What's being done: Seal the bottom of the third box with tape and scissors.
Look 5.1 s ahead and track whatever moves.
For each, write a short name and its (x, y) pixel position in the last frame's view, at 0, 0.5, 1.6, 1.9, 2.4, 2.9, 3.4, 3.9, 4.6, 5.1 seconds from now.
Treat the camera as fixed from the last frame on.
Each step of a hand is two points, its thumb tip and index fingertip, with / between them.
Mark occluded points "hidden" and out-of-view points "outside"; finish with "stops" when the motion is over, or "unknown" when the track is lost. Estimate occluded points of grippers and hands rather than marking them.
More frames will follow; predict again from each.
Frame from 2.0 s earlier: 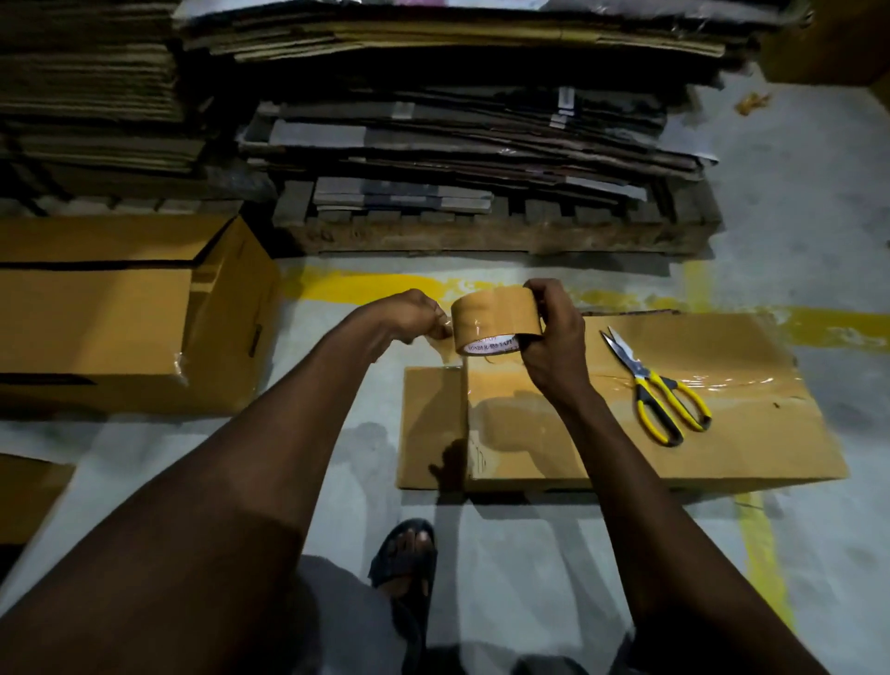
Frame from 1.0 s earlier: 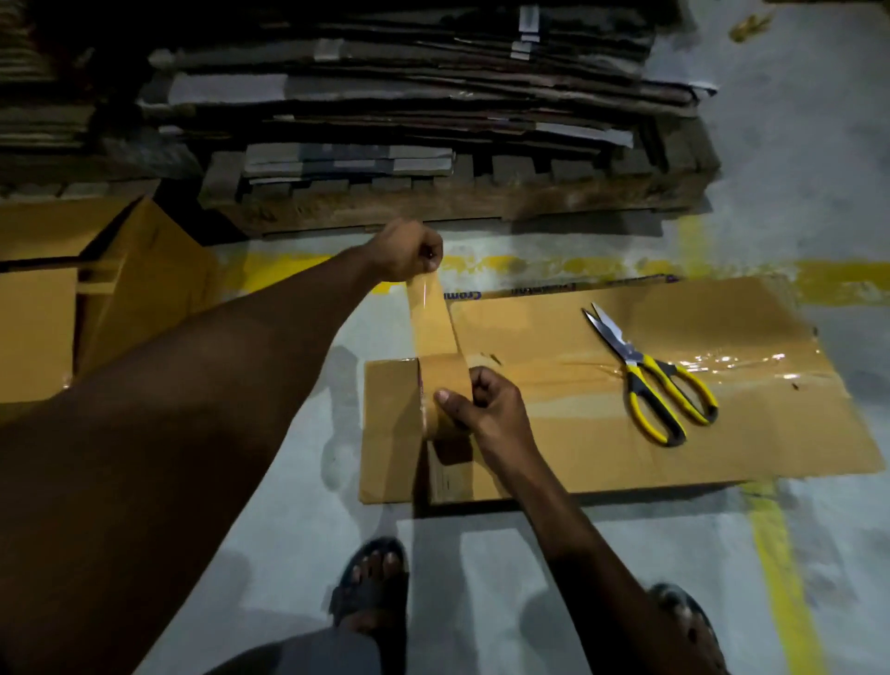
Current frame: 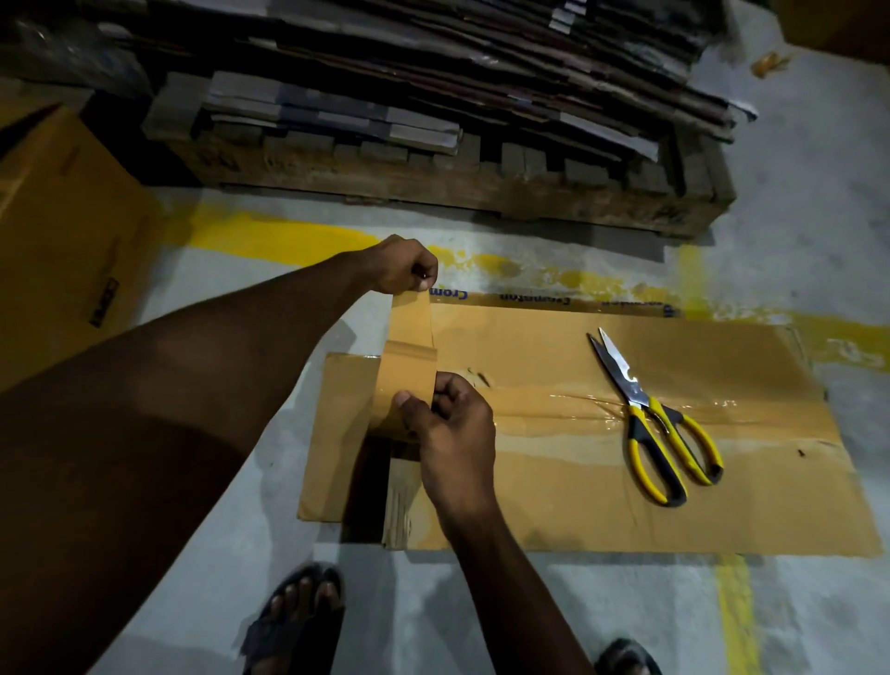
brown packing tape roll: (405, 395) (392, 415) (391, 480) (383, 478) (364, 520) (328, 600) (350, 593) (361, 581) (360, 610) (365, 618)
yellow and black scissors: (648, 413) (648, 413) (648, 413) (648, 413) (648, 413) (648, 413) (648, 413) (648, 413) (648, 413) (629, 403)
left hand: (413, 285)/(422, 290) (412, 303)/(413, 299) (396, 516)/(391, 504) (396, 499)/(381, 477) (383, 517)/(369, 494) (342, 561)/(345, 569) (357, 560)/(359, 573) (376, 564)/(358, 562) (376, 562)/(342, 544) (371, 562)/(370, 552)
right hand: (399, 397)/(405, 380) (383, 416)/(388, 419) (394, 591)/(432, 511) (435, 559)/(441, 493) (418, 528)/(429, 459) (421, 513)/(426, 448) (425, 511)/(429, 449) (412, 525)/(386, 462) (418, 518)/(380, 463) (636, 457)/(648, 439)

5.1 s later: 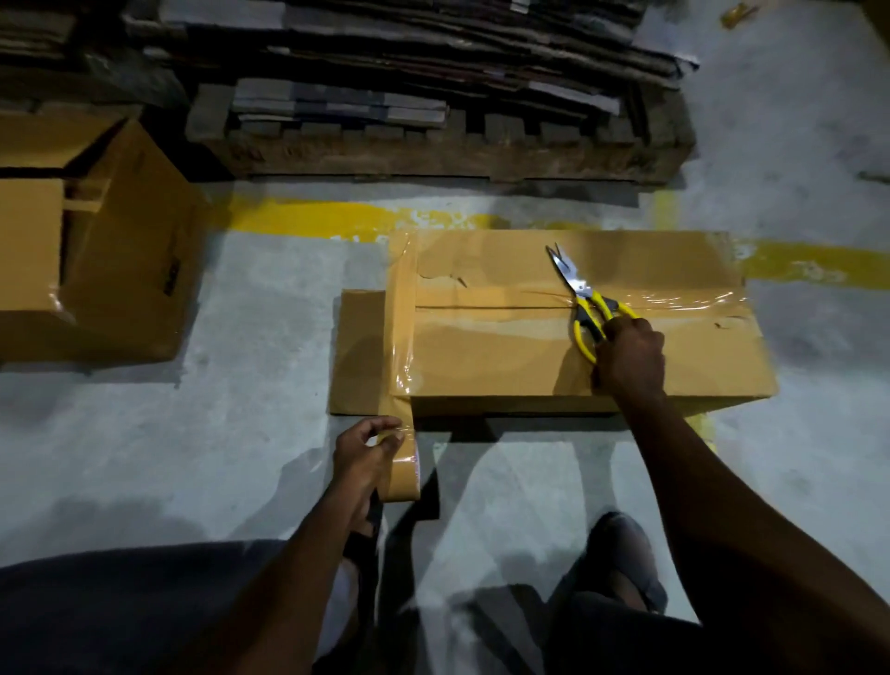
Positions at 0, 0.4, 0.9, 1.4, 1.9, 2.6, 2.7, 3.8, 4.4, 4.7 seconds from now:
brown packing tape roll: (399, 469) (393, 468) (392, 472) (391, 474) (389, 472) (350, 491) (334, 460) (288, 287) (279, 280) (282, 281)
yellow and black scissors: (588, 302) (489, 359) (499, 424) (460, 425) (457, 428) (480, 447) (501, 458) (521, 315) stops
left hand: (401, 433)/(399, 424) (398, 433)/(400, 418) (396, 435)/(402, 425) (395, 435)/(400, 424) (396, 433)/(400, 424) (363, 450)/(379, 437) (340, 437)/(366, 409) (273, 255)/(311, 203) (259, 245)/(295, 199) (261, 246)/(295, 199)
right hand: (598, 345)/(609, 333) (515, 392)/(517, 353) (501, 453)/(524, 445) (459, 446)/(480, 441) (452, 450)/(488, 442) (476, 476)/(502, 462) (497, 491)/(516, 476) (383, 405)/(410, 332) (364, 401)/(379, 374) (367, 322)/(388, 302)

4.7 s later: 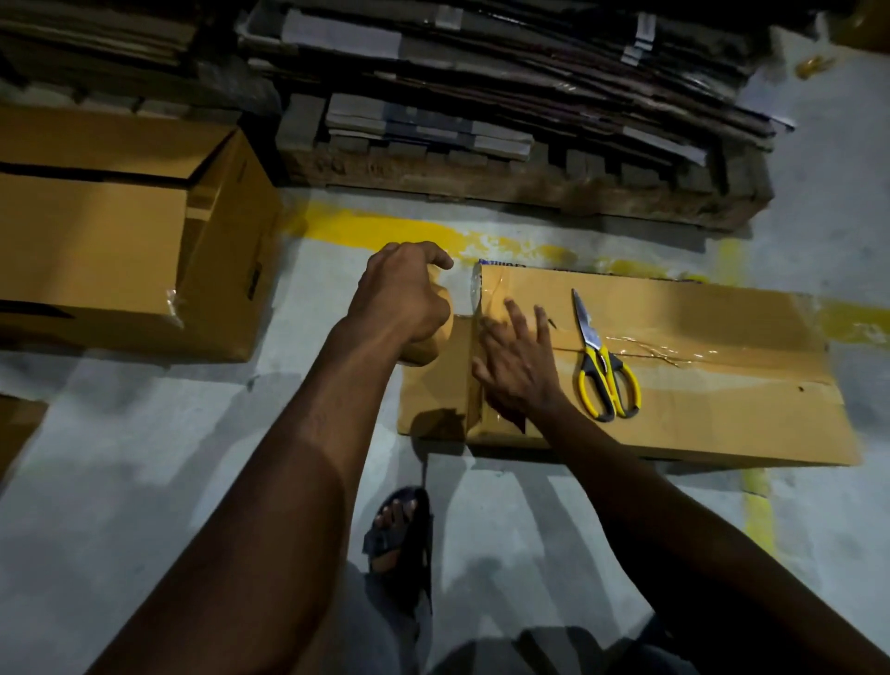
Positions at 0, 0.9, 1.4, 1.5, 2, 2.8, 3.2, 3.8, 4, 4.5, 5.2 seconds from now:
brown packing tape roll: (428, 328) (455, 318) (432, 309) (434, 312) (437, 336) (488, 335) (563, 346) (665, 352) (649, 344) (659, 373) (716, 334)
long taped cardboard box: (654, 365) (654, 365) (654, 365) (654, 365) (654, 365) (654, 365) (654, 365) (631, 379) (560, 372) (504, 372) (504, 372)
left hand: (418, 296)/(447, 251) (447, 297)/(466, 245) (417, 306)/(440, 250) (418, 306)/(441, 251) (445, 297)/(463, 251) (485, 304)/(515, 253) (552, 327)/(590, 276) (646, 359)/(684, 298) (636, 344)/(666, 286) (657, 357)/(670, 315) (677, 277)/(690, 270)
right hand: (470, 359)/(481, 337) (479, 279)/(497, 265) (474, 284)/(489, 286) (472, 282)/(488, 287) (478, 468)/(476, 424) (547, 375)/(559, 344) (685, 362)/(701, 348) (737, 350)/(799, 343) (673, 357)/(730, 346) (645, 364)/(659, 346) (736, 315)/(726, 348)

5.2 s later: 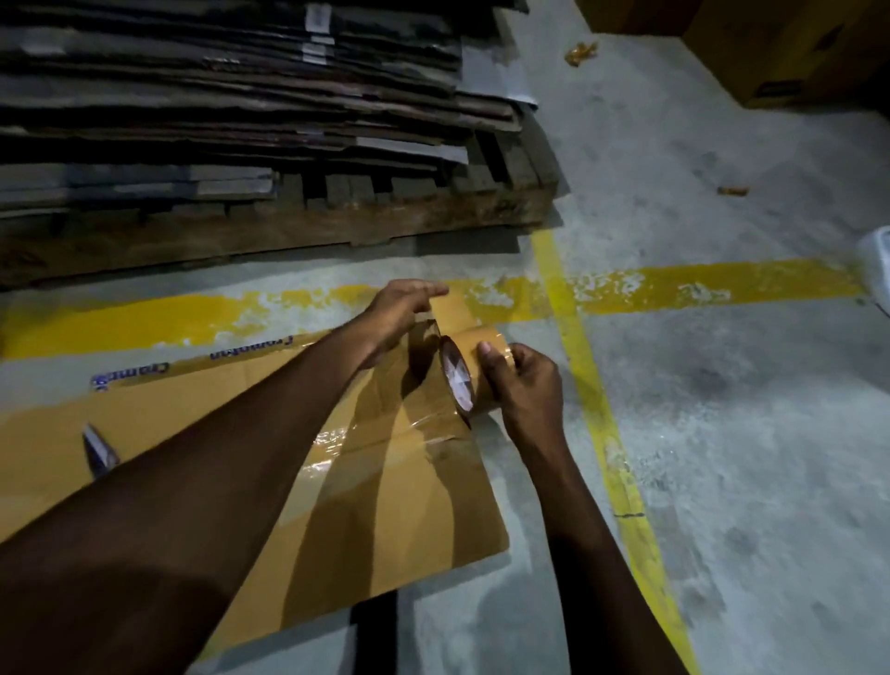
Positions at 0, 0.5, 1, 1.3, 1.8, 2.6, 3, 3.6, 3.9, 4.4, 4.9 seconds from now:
brown packing tape roll: (474, 370) (464, 366) (462, 367) (471, 395) (512, 564) (528, 653) (516, 625) (513, 652) stops
yellow and black scissors: (107, 461) (107, 461) (107, 461) (107, 461) (107, 461) (107, 461) (107, 461) (104, 533) (129, 532) (399, 474) (417, 484)
long taped cardboard box: (257, 487) (257, 487) (257, 487) (257, 487) (257, 487) (257, 487) (257, 487) (257, 487) (257, 487) (257, 487) (235, 505)
left hand: (426, 305)/(446, 290) (409, 336)/(431, 303) (416, 330)/(423, 331) (416, 331)/(416, 336) (415, 329)/(415, 327) (413, 327)/(415, 325) (414, 327)/(417, 323) (177, 475)/(136, 440) (165, 503)/(92, 517) (389, 479)/(377, 450) (345, 620)/(376, 536)
right hand: (483, 342)/(496, 383) (470, 334)/(474, 365) (469, 333)/(474, 367) (485, 377)/(503, 415) (522, 509)/(538, 555) (545, 571)/(560, 633) (536, 566)/(540, 606) (319, 494)/(338, 454) (194, 555)/(210, 515) (390, 469)/(406, 461) (391, 480)/(414, 479)

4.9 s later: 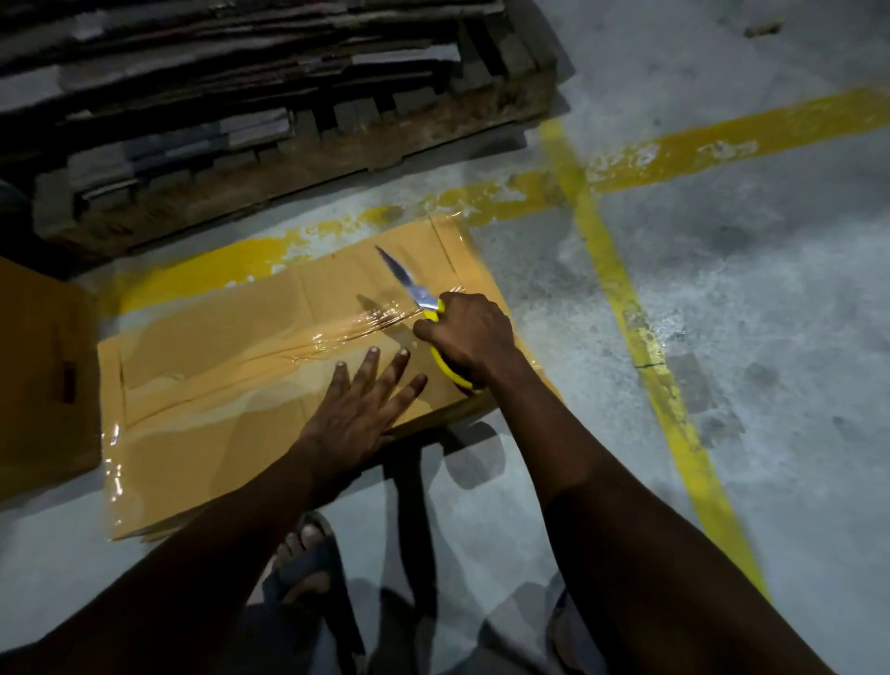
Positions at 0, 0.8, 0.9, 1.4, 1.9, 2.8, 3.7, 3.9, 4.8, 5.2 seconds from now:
brown packing tape roll: (522, 418) (522, 418) (522, 418) (511, 438) (509, 466) (514, 500) (513, 500) (513, 497) (508, 522) (457, 460)
yellow and black scissors: (435, 313) (455, 258) (477, 253) (555, 290) (478, 321) (632, 416) (594, 437) (579, 427) (590, 461) (609, 388)
long taped cardboard box: (311, 373) (305, 361) (322, 332) (333, 298) stops
left hand: (405, 436)/(417, 374) (396, 434)/(424, 369) (397, 420)/(428, 361) (495, 425)/(477, 407) (520, 444)/(499, 440) (521, 455)/(514, 439) (515, 455)/(521, 427) (516, 456)/(521, 428) (518, 486)/(525, 459) (457, 418)/(490, 379)
right hand: (419, 321)/(440, 325) (440, 246)/(453, 266) (458, 245)/(471, 263) (516, 308)/(532, 307) (463, 345)/(484, 307) (659, 434)/(626, 424) (600, 462)/(581, 439) (582, 453)/(566, 427) (590, 484)/(596, 469) (590, 373)/(601, 406)

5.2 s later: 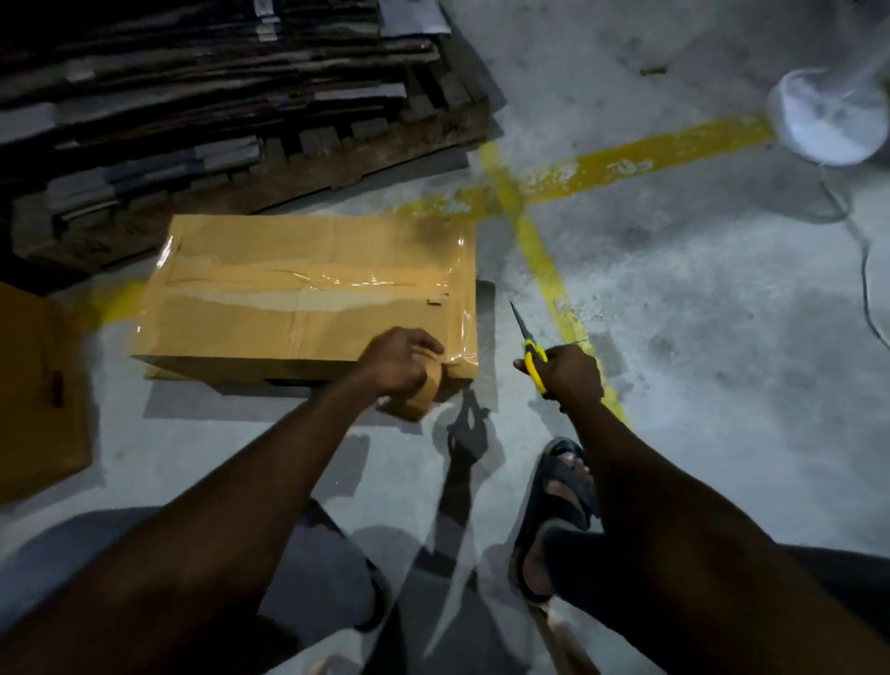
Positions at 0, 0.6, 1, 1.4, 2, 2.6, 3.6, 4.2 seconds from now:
brown packing tape roll: (414, 387) (297, 337) (327, 326) (351, 324) (349, 323) (348, 319) (350, 323) (357, 316)
yellow and black scissors: (534, 352) (404, 295) stops
left hand: (415, 371)/(439, 342) (314, 309)/(340, 285) (342, 301)/(367, 276) (360, 306)/(385, 280) (359, 301)/(384, 272) (349, 299)/(371, 263) (355, 306)/(376, 267) (359, 298)/(385, 260)
right hand: (517, 339)/(529, 366) (402, 303)/(418, 298) (452, 336)/(440, 343) (465, 366)/(446, 370) (459, 332)/(466, 312) (459, 259)/(480, 258) (438, 244)/(462, 218) (446, 245)/(466, 259)

